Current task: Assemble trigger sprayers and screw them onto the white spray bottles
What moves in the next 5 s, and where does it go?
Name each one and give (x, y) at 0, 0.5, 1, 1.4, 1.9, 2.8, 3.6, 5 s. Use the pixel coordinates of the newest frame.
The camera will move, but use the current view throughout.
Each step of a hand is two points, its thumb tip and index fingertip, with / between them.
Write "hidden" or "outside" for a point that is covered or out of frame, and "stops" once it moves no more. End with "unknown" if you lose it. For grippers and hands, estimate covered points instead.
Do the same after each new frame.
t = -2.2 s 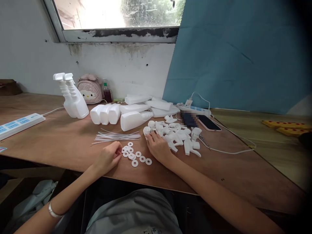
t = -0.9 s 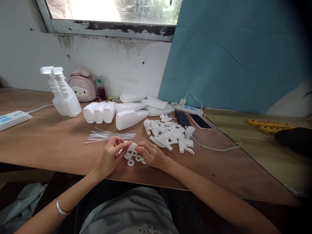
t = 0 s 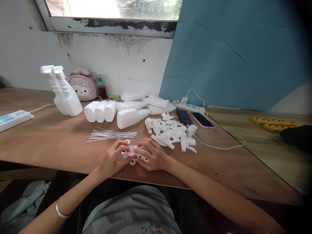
white trigger sprayer head: (131, 151) (132, 159) stops
left hand: (131, 155)/(129, 153) (135, 166)/(132, 158) (133, 165)/(134, 160) (133, 165)/(133, 161) (133, 166)/(134, 161) (133, 165)/(133, 159) stops
right hand: (138, 158)/(135, 152) (135, 162)/(136, 158) stops

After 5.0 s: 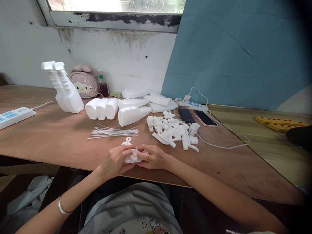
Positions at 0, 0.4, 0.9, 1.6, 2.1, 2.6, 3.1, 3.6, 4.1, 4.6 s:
white trigger sprayer head: (133, 157) (133, 157) (131, 158) (132, 157) (131, 158) (130, 157) (131, 154) (135, 148) (138, 144) (139, 144)
left hand: (135, 162)/(135, 154) (134, 161)/(131, 159) (135, 160)/(128, 159) (134, 159)/(131, 159) (134, 160)/(128, 162) (133, 160)/(129, 164) (126, 157)/(123, 163) (125, 152)/(117, 163) (122, 144)/(115, 149) (105, 135)/(108, 136)
right hand: (136, 161)/(135, 156) (137, 161)/(135, 156) (138, 158)/(134, 157) (137, 159)/(134, 156) (137, 158)/(132, 158) (137, 159)/(131, 159) (139, 156)/(134, 155) (140, 152)/(137, 149) (142, 147)/(139, 143) (142, 148)/(140, 145)

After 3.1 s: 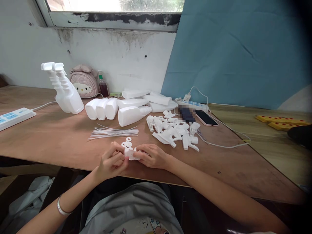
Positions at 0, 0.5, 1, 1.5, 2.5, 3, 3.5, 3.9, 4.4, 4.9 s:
white trigger sprayer head: (131, 154) (135, 148) (138, 144) (139, 144) (137, 148) stops
thin white dip tube: hidden hidden hidden hidden (115, 118) (107, 112) (108, 113) (109, 114) (112, 113) (126, 111)
left hand: (126, 157)/(124, 163) (125, 152)/(117, 163) (122, 144)/(115, 149) (105, 135)/(108, 136) (113, 128)/(111, 128) (129, 132)/(123, 131) (129, 132)/(123, 131) (128, 131)/(122, 130) (130, 132)/(125, 131) (136, 139)/(134, 136)
right hand: (139, 156)/(134, 155) (141, 152)/(137, 149) (142, 147)/(139, 143) (142, 148)/(140, 145) (142, 150)/(138, 148) (141, 151)/(138, 147) (139, 151)/(139, 145) (139, 151)/(139, 145) (139, 152)/(139, 145) (139, 154)/(138, 146)

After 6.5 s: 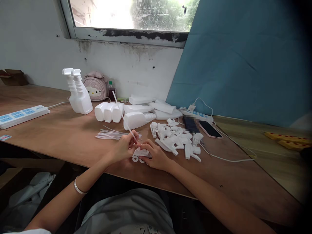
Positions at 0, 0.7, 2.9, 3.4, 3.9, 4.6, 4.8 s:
white trigger sprayer head: (142, 152) (141, 153) (152, 139) (152, 141) (153, 142) (153, 136) (157, 140)
white spray bottle: (101, 112) (101, 112) (92, 105) (92, 106) (92, 106) (102, 111) (116, 118)
thin white dip tube: (124, 119) (136, 117) (132, 113) (132, 114) (134, 119) (136, 124) hidden
left hand: (140, 145)/(136, 142) (134, 147)/(138, 150) (77, 105)/(79, 103) (76, 104)/(79, 103) (76, 105)/(79, 103) (89, 102)/(93, 101) (98, 103)/(101, 103)
right hand: (141, 157)/(140, 150) (141, 157)/(141, 153) (154, 141)/(156, 126) (154, 141)/(155, 127) (156, 142)/(155, 127) (154, 139)/(158, 135) (152, 143)/(154, 138)

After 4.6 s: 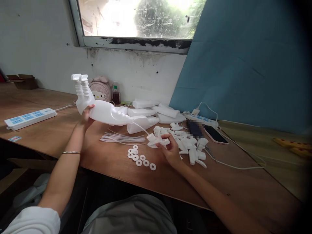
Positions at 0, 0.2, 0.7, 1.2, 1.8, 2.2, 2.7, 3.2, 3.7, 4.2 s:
white trigger sprayer head: (157, 140) (161, 144) (163, 144) (165, 146) stops
white spray bottle: (107, 114) (121, 121) (123, 129) (122, 131) (124, 131) stops
left hand: (95, 105)/(99, 104) (104, 106)/(107, 107) (109, 115)/(109, 117) (107, 119)/(108, 122) (109, 120)/(109, 119) (110, 121)/(114, 120) (110, 120)/(114, 119) (110, 120)/(114, 121) stops
right hand: (158, 143)/(162, 139) (156, 147)/(159, 142) (156, 148)/(161, 142) (155, 147)/(161, 143) (156, 147)/(163, 140) (159, 144)/(164, 137) (155, 150)/(162, 140) (154, 150)/(157, 143) (156, 146)/(158, 152) (157, 149)/(161, 142)

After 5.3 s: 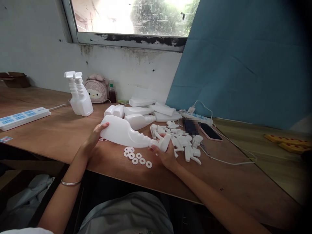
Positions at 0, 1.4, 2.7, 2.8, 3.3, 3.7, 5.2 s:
white trigger sprayer head: (163, 144) (168, 142) (163, 140) (163, 141) (157, 145) (135, 142) hidden
white spray bottle: (121, 132) (123, 133) (120, 138) (119, 138) (103, 144) (95, 144) hidden
left hand: (109, 123)/(110, 128) (99, 128)/(114, 123) (103, 145)/(113, 124) (102, 145)/(112, 123) (134, 152)/(140, 132) (125, 142)/(135, 132) unknown
right hand: (152, 145)/(158, 137) (160, 138)/(159, 141) (156, 139)/(154, 140) (156, 138)/(154, 141) (151, 144)/(145, 146) (150, 154)/(140, 156) (144, 150)/(141, 161)

